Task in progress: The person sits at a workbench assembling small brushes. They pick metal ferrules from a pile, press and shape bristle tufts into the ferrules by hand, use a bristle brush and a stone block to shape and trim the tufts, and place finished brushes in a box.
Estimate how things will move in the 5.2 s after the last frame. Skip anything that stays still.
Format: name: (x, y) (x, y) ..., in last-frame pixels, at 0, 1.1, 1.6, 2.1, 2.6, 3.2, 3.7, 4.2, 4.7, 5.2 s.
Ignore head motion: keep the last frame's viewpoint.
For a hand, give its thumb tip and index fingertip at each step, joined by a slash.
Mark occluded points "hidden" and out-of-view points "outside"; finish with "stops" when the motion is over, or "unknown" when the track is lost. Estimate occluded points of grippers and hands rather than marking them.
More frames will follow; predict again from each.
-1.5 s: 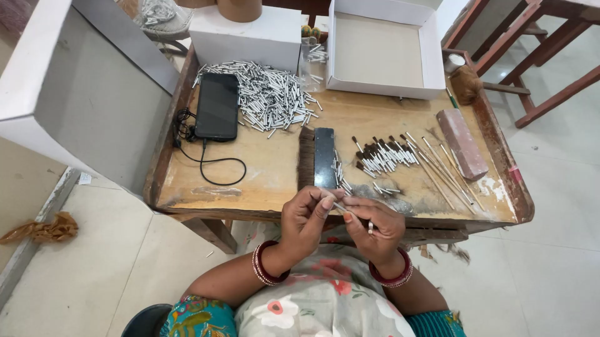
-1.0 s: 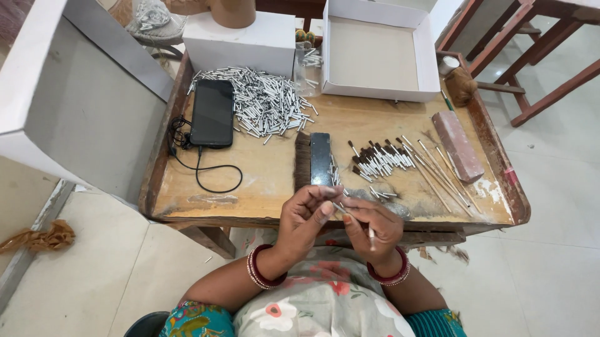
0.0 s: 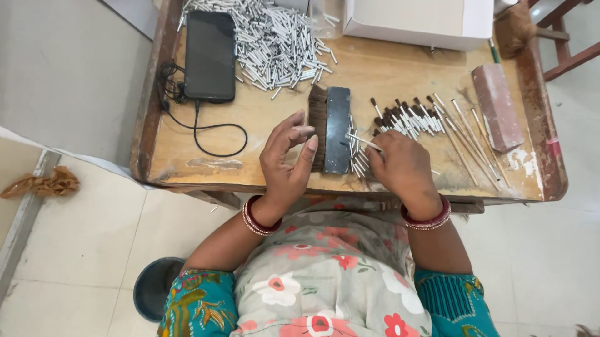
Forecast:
thin wooden stick: (386, 152) (380, 202) (386, 185) (387, 190) (387, 213) (393, 223) (385, 202) (381, 163) (360, 198) (369, 193)
metal ferrule with bristle tuft: hidden (350, 174) (336, 164) (338, 168) (353, 186) (354, 189) (361, 180) hidden hidden hidden
metal ferrule with bristle tuft: hidden hidden hidden hidden hidden hidden hidden hidden (346, 172) (329, 166)
left hand: (313, 139)/(312, 128) (348, 172)/(359, 169) (327, 161)/(329, 158) (333, 166)/(334, 170) (350, 189)/(349, 185) (339, 181)/(347, 175) (348, 179)/(349, 163) (304, 148)/(303, 137) (344, 177)/(348, 169) (321, 164)/(324, 162)
right hand: (368, 150)/(375, 145) (354, 183)/(367, 179) (363, 181)/(363, 171) (360, 182)/(362, 173) (362, 195)/(366, 188) (364, 199)/(369, 193) (368, 187)/(371, 182) (367, 159)/(368, 158) (346, 177)/(363, 170) (353, 183)/(357, 176)

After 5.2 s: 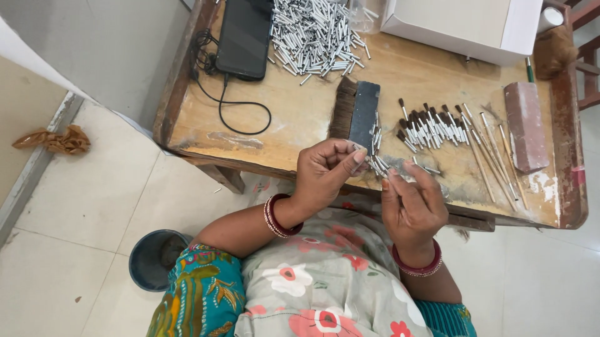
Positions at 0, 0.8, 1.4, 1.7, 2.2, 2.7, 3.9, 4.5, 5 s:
thin wooden stick: (403, 190) (409, 190) (406, 209) (410, 220) (414, 221) (403, 230) (410, 204) (401, 194) (401, 189)
metal ferrule with bristle tuft: (366, 157) (364, 161) (375, 183) (376, 190) (377, 189) (378, 172) hidden hidden hidden
metal ferrule with bristle tuft: hidden hidden hidden hidden hidden hidden (384, 175) (358, 148) (363, 157)
left hand: (358, 154)/(360, 152) (358, 154)/(361, 157) (376, 189)/(378, 180) (366, 179)/(369, 182) (365, 179)/(369, 180) (376, 184)/(379, 191) (377, 175)/(384, 177) (352, 149)/(356, 145) (358, 156)/(358, 152)
right hand: (387, 178)/(394, 171) (382, 176)/(386, 172) (382, 192)/(387, 185) (383, 199)/(389, 194) (385, 198)/(391, 192) (383, 199)/(389, 199) (379, 187)/(390, 184) (375, 188)/(402, 156) (383, 174)/(388, 169)

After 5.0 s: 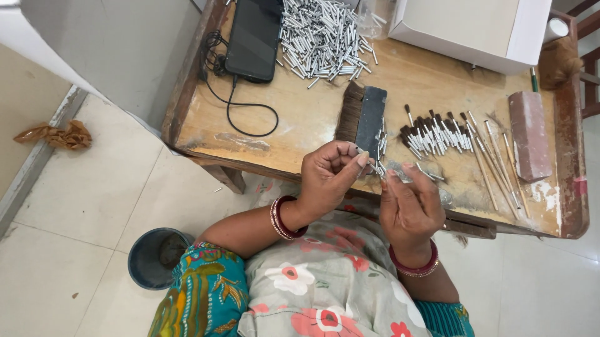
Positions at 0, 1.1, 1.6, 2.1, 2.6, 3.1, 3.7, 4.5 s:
thin wooden stick: (403, 192) (417, 216) (409, 225) (439, 172) (418, 178) (422, 203) (411, 194) (405, 197)
metal ferrule with bristle tuft: (367, 159) (380, 189) (381, 183) (420, 160) (397, 150) stops
metal ferrule with bristle tuft: hidden hidden hidden hidden hidden (393, 176) (367, 158) (357, 153)
left hand: (361, 158)/(361, 155) (372, 183)/(375, 182) (375, 192)/(382, 181) (369, 156)/(367, 130) (349, 140)/(348, 129) (385, 181)/(391, 183) (363, 163)/(367, 161) (355, 159)/(357, 156)
right hand: (386, 177)/(391, 172) (390, 196)/(394, 191) (386, 200)/(393, 194) (421, 160)/(425, 154) (390, 169)/(396, 166) (390, 187)/(406, 184) (384, 193)/(409, 159) (382, 182)/(397, 173)

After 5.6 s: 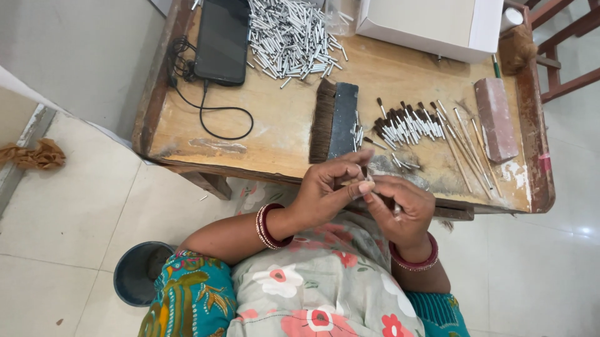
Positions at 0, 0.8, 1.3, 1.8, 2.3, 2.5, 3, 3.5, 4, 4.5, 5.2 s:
thin wooden stick: (397, 210) (394, 181) (384, 192) (389, 192) (395, 210) (399, 211) (397, 208) (403, 172) (393, 196) (393, 186) (384, 188)
metal ferrule with bristle tuft: hidden (366, 170) (354, 161) (351, 160) (362, 185) (366, 185) (366, 173) hidden hidden hidden hidden
metal ferrule with bristle tuft: hidden hidden hidden hidden hidden hidden hidden hidden (366, 171) (353, 162) (346, 159)
left hand: (364, 186)/(366, 185) (356, 167)/(356, 159) (343, 154)/(347, 151) (343, 158)/(343, 159) (352, 178)/(355, 179) (354, 175)/(361, 176) (364, 179)/(366, 171) (330, 131)/(328, 118) (363, 174)/(366, 175) (352, 167)/(357, 165) (342, 159)/(344, 161)
right hand: (366, 192)/(373, 184) (374, 169)/(397, 157) (371, 175)/(376, 168) (366, 175)/(373, 168) (369, 192)/(374, 187) (372, 194)/(378, 189) (371, 184)/(377, 174) (376, 163)/(380, 160) (364, 183)/(377, 175) (355, 185)/(385, 153) (362, 175)/(366, 171)

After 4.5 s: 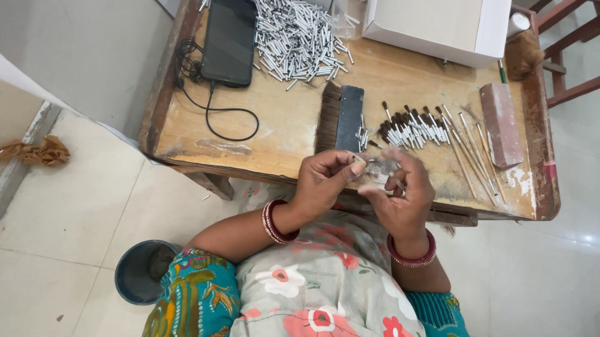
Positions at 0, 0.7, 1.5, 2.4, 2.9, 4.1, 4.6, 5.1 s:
thin wooden stick: (398, 185) (390, 188) (399, 209) (394, 217) (400, 172) (388, 190) (392, 190) (394, 210)
metal ferrule with bristle tuft: (358, 161) (351, 158) (366, 184) (368, 188) (379, 148) hidden hidden hidden
metal ferrule with bristle tuft: hidden hidden hidden hidden hidden (351, 160) (349, 161) (362, 184)
left hand: (358, 166)/(362, 164) (347, 158)/(349, 160) (354, 181)/(359, 179) (363, 187)/(367, 182) (322, 143)/(319, 122) (339, 156)/(341, 154) (346, 163)/(349, 158) (351, 185)/(359, 179)
right hand: (361, 184)/(391, 153) (367, 174)/(371, 170) (373, 193)/(379, 187) (366, 199)/(371, 191) (380, 165)/(379, 160) (371, 180)/(376, 174) (366, 175)/(369, 171) (368, 195)/(375, 188)

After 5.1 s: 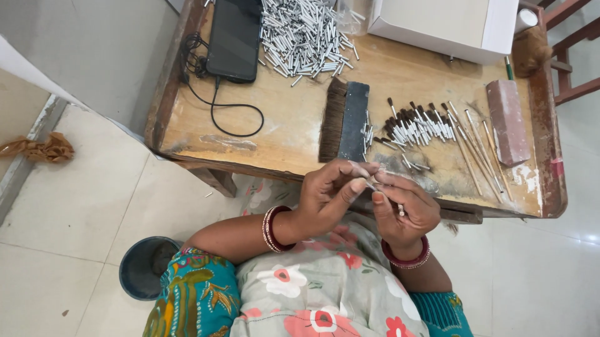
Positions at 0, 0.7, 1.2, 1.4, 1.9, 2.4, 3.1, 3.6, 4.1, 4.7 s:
thin wooden stick: (401, 209) (393, 219) (477, 157) (470, 157) (512, 145) (493, 130) (492, 124) (490, 125) (497, 154) (454, 142)
metal ferrule with bristle tuft: (369, 183) (370, 171) (458, 141) hidden hidden hidden hidden hidden hidden hidden
bunch of bristled brush heads: (421, 126) (421, 126) (421, 126) (421, 126) (421, 126) (419, 130) (420, 139) (421, 142) (421, 140) (427, 138)
left hand: (358, 183)/(366, 178) (367, 182)/(375, 180) (344, 118)/(340, 100) (352, 115)/(350, 101) (399, 95)/(405, 71) (403, 118)/(423, 92) (428, 83)/(424, 75) (417, 104)/(427, 98) (446, 83)/(440, 89) (459, 82)/(454, 84)
right hand: (375, 193)/(383, 187) (376, 200)/(380, 201) (455, 145)/(462, 135) (442, 149)/(454, 141) (485, 132)/(491, 125) (469, 119)/(466, 109) (466, 114)/(472, 115) (459, 114)/(465, 116) (465, 143)/(472, 138) (490, 123)/(475, 107)

